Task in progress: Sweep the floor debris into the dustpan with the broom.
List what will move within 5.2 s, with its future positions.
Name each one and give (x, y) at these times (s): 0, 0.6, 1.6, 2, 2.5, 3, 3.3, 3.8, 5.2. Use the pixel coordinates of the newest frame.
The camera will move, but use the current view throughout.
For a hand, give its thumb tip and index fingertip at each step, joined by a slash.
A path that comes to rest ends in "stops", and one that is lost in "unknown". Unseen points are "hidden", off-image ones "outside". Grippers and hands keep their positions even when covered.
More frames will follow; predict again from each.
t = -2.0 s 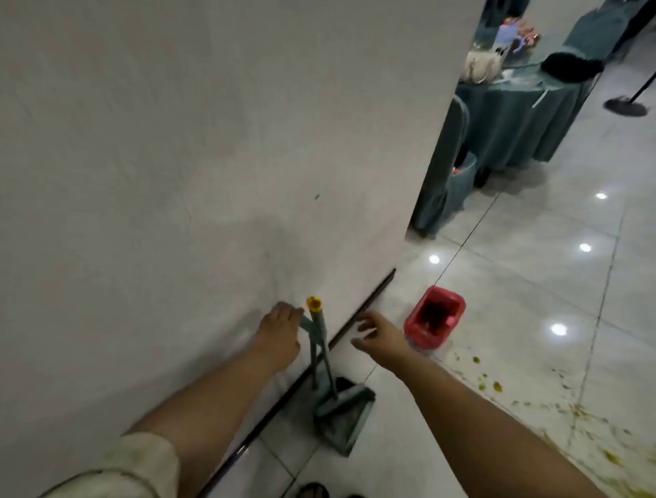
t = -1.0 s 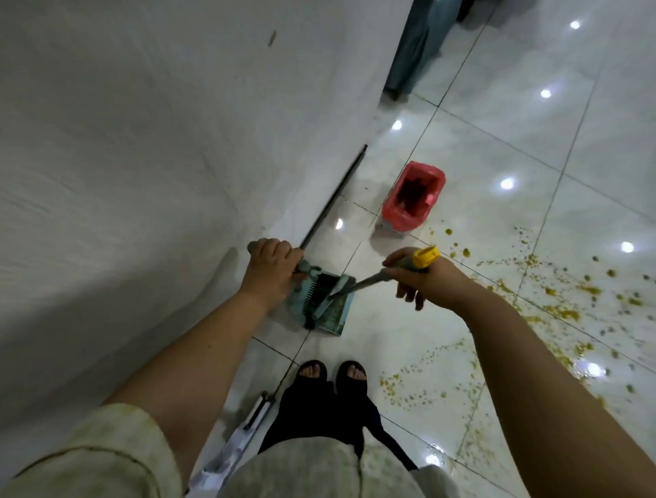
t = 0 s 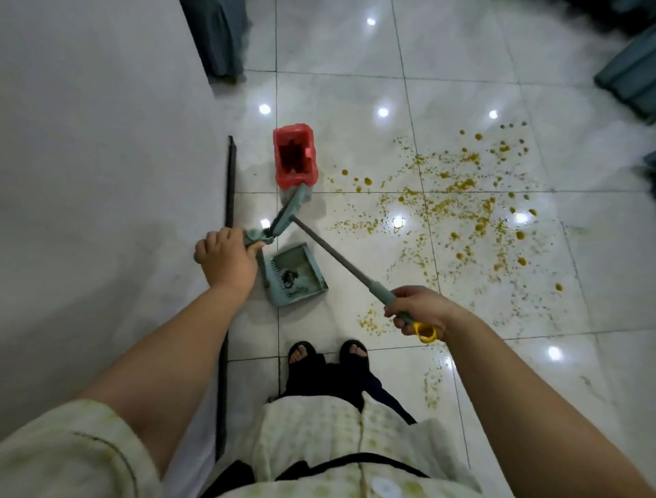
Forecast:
green broom with yellow-tipped handle: (333, 253) (439, 326) outside outside outside outside outside outside outside
green long-handled dustpan: (289, 274) (408, 343) outside outside outside outside outside outside outside
left hand: (257, 243)/(241, 239) (384, 328)/(364, 329) outside/(628, 484) outside outside outside outside outside outside
right hand: (387, 311)/(385, 307) (474, 440)/(466, 413) outside outside outside outside outside outside outside

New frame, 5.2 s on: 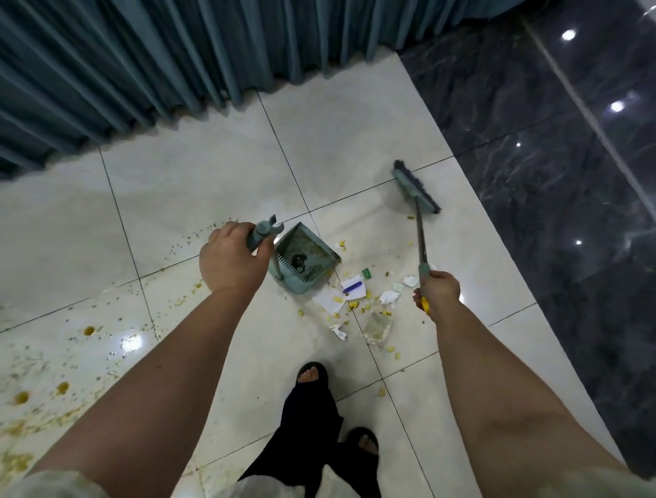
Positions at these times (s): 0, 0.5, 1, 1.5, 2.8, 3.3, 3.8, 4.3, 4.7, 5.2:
green broom with yellow-tipped handle: (420, 231) (373, 308) (360, 327) (421, 495) (435, 495) (531, 352) (506, 402) (535, 377) (467, 466) outside
green long-handled dustpan: (299, 259) (294, 279) (281, 394) outside outside (433, 388) (440, 389) (435, 391) (399, 478) outside
pile of white paper scraps and crumbs: (357, 296) (357, 296) (357, 296) (357, 296) (357, 296) (357, 296) (459, 428) (455, 434) (421, 478) outside
left hand: (269, 233)/(255, 234) (264, 264)/(245, 263) (230, 414)/(207, 422) outside outside (384, 406)/(362, 410) (408, 397)/(386, 399) (389, 406)/(367, 409) outside/(307, 495) outside
right hand: (421, 267)/(423, 275) (409, 363)/(406, 358) (392, 361)/(393, 362) outside outside (548, 400)/(547, 394) (542, 453)/(536, 445) (545, 412)/(539, 414) outside outside

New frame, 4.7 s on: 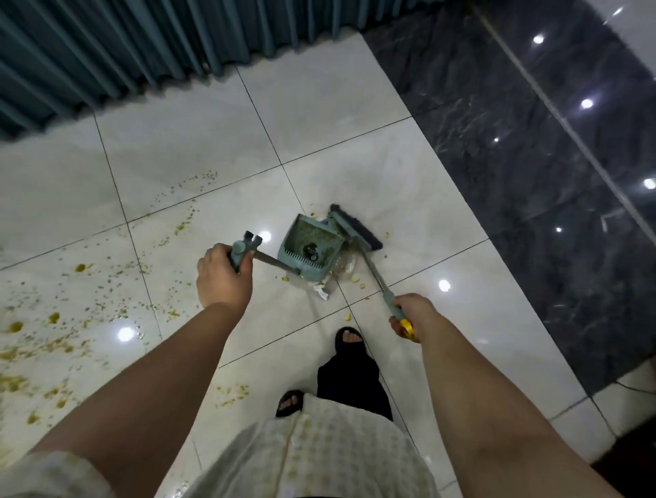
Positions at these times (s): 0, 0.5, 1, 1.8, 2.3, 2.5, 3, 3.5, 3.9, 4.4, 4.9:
green broom with yellow-tipped handle: (372, 267) (322, 312) (301, 261) (279, 299) (272, 328) (280, 308) (258, 348) (253, 332) (259, 347) (264, 378) (278, 336)
green long-handled dustpan: (306, 249) (228, 334) (217, 335) (199, 372) (199, 364) (199, 358) (199, 363) (209, 369) (212, 384) (209, 392) (213, 395)
pile of white paper scraps and crumbs: (334, 273) (273, 304) (273, 304) (273, 304) (252, 323) (248, 322) (234, 333) (231, 352) (234, 363) (223, 370) (228, 377)
left hand: (249, 252)/(234, 257) (180, 333)/(166, 336) (170, 348)/(154, 355) (154, 366)/(137, 375) (166, 342)/(150, 351) (163, 341)/(147, 345) (166, 342)/(153, 340) (164, 361)/(156, 346) (164, 363)/(157, 347) (173, 368)/(163, 356) (167, 387)/(156, 374)
right hand: (395, 305)/(394, 307) (352, 361)/(350, 353) (323, 292)/(320, 295) (315, 336)/(311, 330) (311, 372)/(312, 362) (307, 356)/(310, 346) (291, 396)/(299, 384) (287, 368)/(287, 364) (307, 373)/(308, 370) (310, 405)/(312, 404) (315, 361)/(312, 365)

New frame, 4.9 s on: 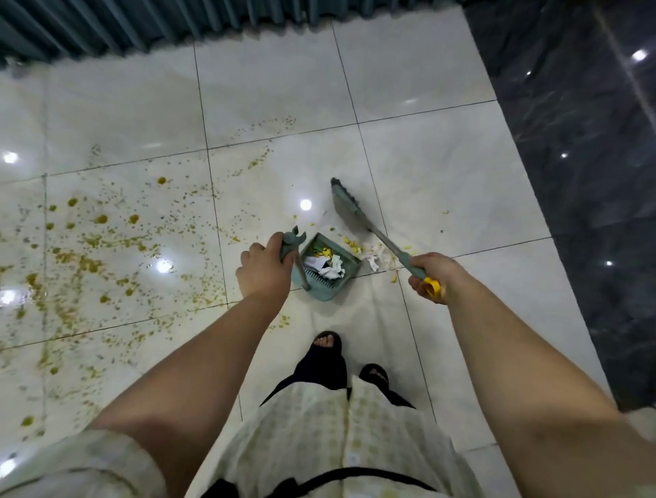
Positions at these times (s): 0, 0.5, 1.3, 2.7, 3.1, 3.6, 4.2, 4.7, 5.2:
green broom with yellow-tipped handle: (381, 236) (397, 283) (335, 232) (322, 289) (352, 289) (424, 295) (373, 300) (504, 297) (523, 276)
green long-handled dustpan: (322, 268) (350, 293) (300, 284) (277, 331) (295, 321) (329, 307) (318, 319) (451, 324) (473, 315)
pile of white paper scraps and crumbs: (326, 265) (347, 286) (302, 280) (281, 322) (296, 310) (329, 296) (318, 313) (435, 315) (450, 308)
left hand: (289, 250)/(278, 239) (318, 274)/(303, 262) (254, 281)/(240, 271) (215, 337)/(201, 321) (228, 314)/(215, 297) (245, 288)/(228, 272) (271, 304)/(260, 290) (376, 322)/(353, 311) (404, 318)/(382, 305)
right hand: (411, 264)/(408, 267) (440, 303)/(437, 317) (362, 261)/(361, 259) (359, 314)/(362, 323) (408, 333)/(408, 338) (481, 359)/(479, 369) (432, 331)/(438, 342) (576, 314)/(583, 324) (595, 299)/(593, 306)

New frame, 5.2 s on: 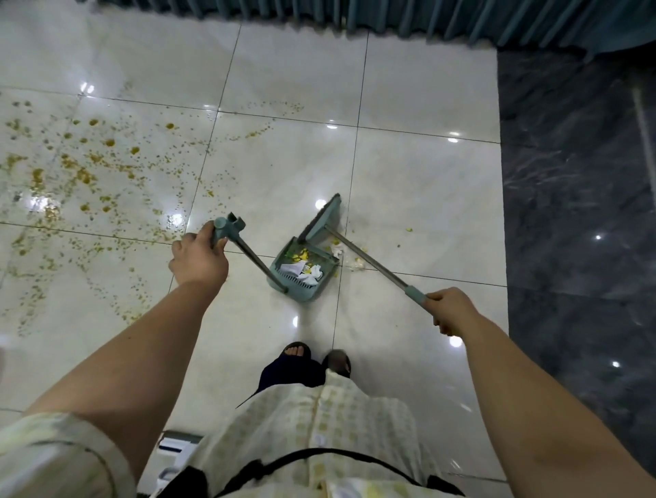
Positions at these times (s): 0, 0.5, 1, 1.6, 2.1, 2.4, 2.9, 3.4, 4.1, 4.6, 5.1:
green broom with yellow-tipped handle: (366, 258) (366, 275) (376, 288) (413, 281) (428, 236) (403, 220) (337, 216) (369, 197) (355, 185) (324, 194) (315, 201)
green long-handled dustpan: (298, 270) (249, 278) (259, 274) (287, 268) (329, 235) (317, 199) (291, 166) (303, 161) (304, 157) (300, 163) (295, 162)
pile of white paper scraps and crumbs: (302, 270) (253, 276) (263, 274) (291, 267) (332, 236) (319, 200) (292, 166) (304, 163) (308, 158) (301, 165) (296, 162)
left hand: (220, 240)/(211, 227) (186, 250)/(180, 235) (188, 250)/(183, 235) (234, 239)/(229, 224) (288, 199)/(287, 185) (286, 162)/(291, 150) (282, 137)/(290, 130) (296, 134)/(288, 128) (300, 128)/(295, 122) stops
right hand: (415, 294)/(421, 305) (418, 307)/(429, 326) (445, 325)/(447, 331) (462, 318)/(471, 332) (428, 302)/(437, 300) (391, 263)/(399, 264) (333, 244)/(335, 259) (346, 226)/(350, 228) (342, 216)/(347, 221) (320, 232)/(321, 233) (308, 239)/(304, 240)

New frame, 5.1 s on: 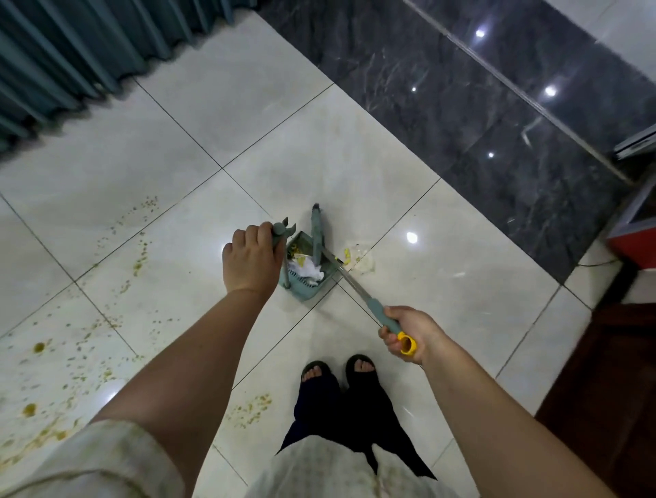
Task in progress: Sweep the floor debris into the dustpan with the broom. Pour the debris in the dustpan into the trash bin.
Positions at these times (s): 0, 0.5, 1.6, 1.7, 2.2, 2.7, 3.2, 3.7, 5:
green broom with yellow-tipped handle: (347, 277) (352, 269) (425, 316) (412, 317) (413, 315) (380, 336) (373, 340) (378, 324) (327, 372)
green long-handled dustpan: (304, 267) (303, 272) (341, 327) (341, 328) (331, 328) (325, 331) (322, 330) (318, 333) (315, 451)
pile of white paper scraps and crumbs: (305, 267) (306, 272) (345, 327) (344, 327) (335, 328) (327, 329) (324, 329) (324, 334) (315, 443)
left hand: (279, 238)/(263, 238) (275, 243)/(260, 238) (304, 300)/(293, 285) (302, 298)/(291, 284) (303, 299)/(289, 287) (304, 297)/(289, 284) (304, 297)/(290, 284) (310, 306)/(297, 300) outside
right hand: (384, 313)/(381, 317) (382, 311)/(377, 316) (443, 372)/(445, 355) (440, 382)/(436, 360) (459, 373)/(459, 353) (421, 382)/(418, 390) (401, 390)/(398, 386) (410, 401)/(409, 379) (422, 404)/(404, 384)

